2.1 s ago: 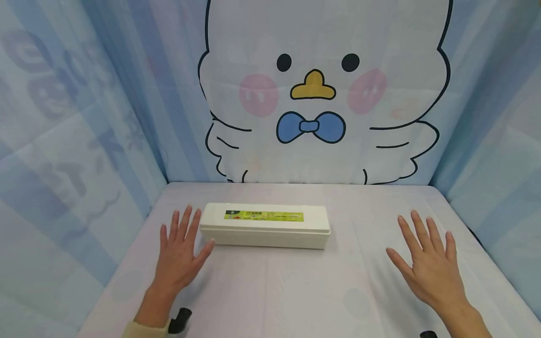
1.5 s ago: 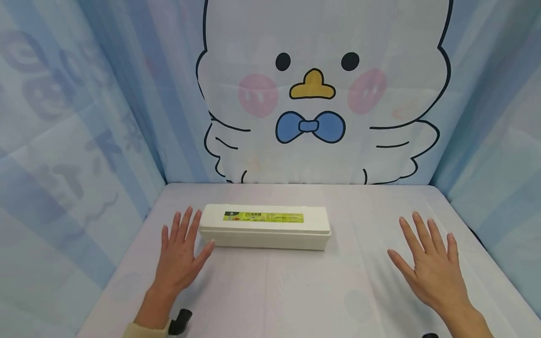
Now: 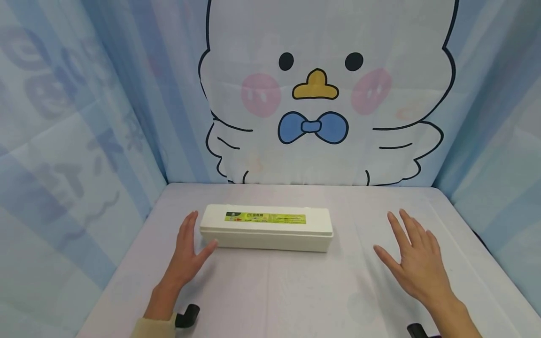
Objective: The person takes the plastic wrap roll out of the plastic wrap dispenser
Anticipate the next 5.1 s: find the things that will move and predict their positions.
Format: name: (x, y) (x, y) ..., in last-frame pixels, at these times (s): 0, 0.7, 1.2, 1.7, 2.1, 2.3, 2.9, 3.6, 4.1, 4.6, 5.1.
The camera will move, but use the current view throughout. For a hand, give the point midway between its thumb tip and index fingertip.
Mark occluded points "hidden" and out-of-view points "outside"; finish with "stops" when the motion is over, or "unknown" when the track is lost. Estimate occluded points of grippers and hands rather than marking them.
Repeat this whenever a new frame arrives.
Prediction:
right hand: (382, 229) (375, 225) (366, 222) (357, 218) (352, 216) (348, 216) (336, 215) (325, 213) (317, 211) (309, 209) (294, 211)

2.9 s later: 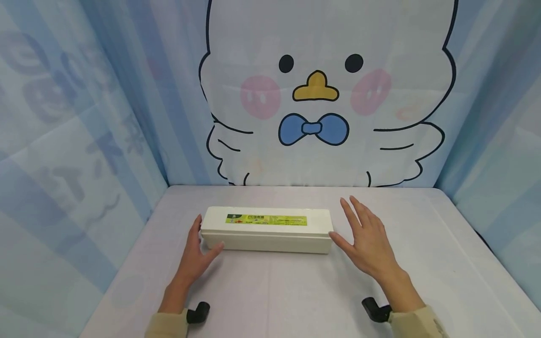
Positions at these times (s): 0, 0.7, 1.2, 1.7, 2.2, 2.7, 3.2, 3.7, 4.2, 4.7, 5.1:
right hand: (337, 216) (326, 215) (318, 212) (310, 211) (295, 213) (285, 222) (283, 226) (284, 226) (285, 225) (284, 224) (287, 218)

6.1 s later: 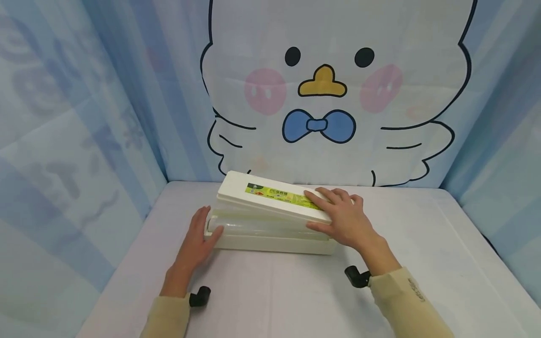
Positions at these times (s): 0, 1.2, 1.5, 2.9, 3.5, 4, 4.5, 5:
white dispenser lid with green label: (287, 199) (306, 197) (312, 197) (347, 195) (363, 195) (370, 200) (376, 205) (384, 210)

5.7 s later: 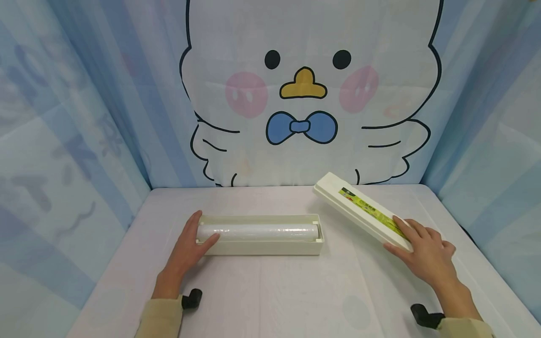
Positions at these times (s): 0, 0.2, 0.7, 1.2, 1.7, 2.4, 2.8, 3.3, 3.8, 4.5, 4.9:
white dispenser lid with green label: (374, 215) (377, 216) (381, 218) (387, 223) (397, 226) (402, 228) stops
right hand: (388, 229) (390, 229) (395, 232) (400, 235) (407, 238) (411, 240) (412, 242) (411, 243) (410, 244) (410, 243) (408, 237)

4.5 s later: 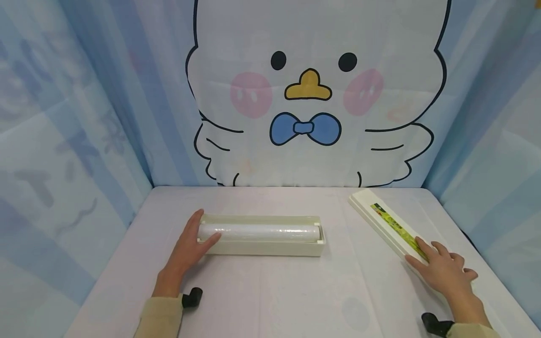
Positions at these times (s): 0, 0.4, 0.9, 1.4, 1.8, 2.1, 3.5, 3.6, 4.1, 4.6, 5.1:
right hand: (411, 246) (410, 241) (405, 233) (398, 224) (391, 218) (384, 215) (347, 207) (345, 207) (335, 208) (326, 209) (318, 211)

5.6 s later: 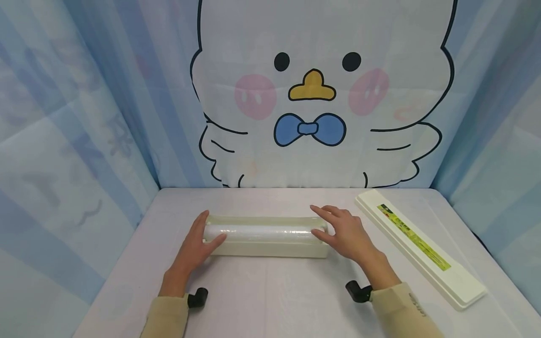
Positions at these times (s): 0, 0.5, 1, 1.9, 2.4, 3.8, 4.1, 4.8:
right hand: (314, 219) (304, 223) (303, 227) (304, 234) (304, 233) (303, 225) (297, 228) (295, 230)

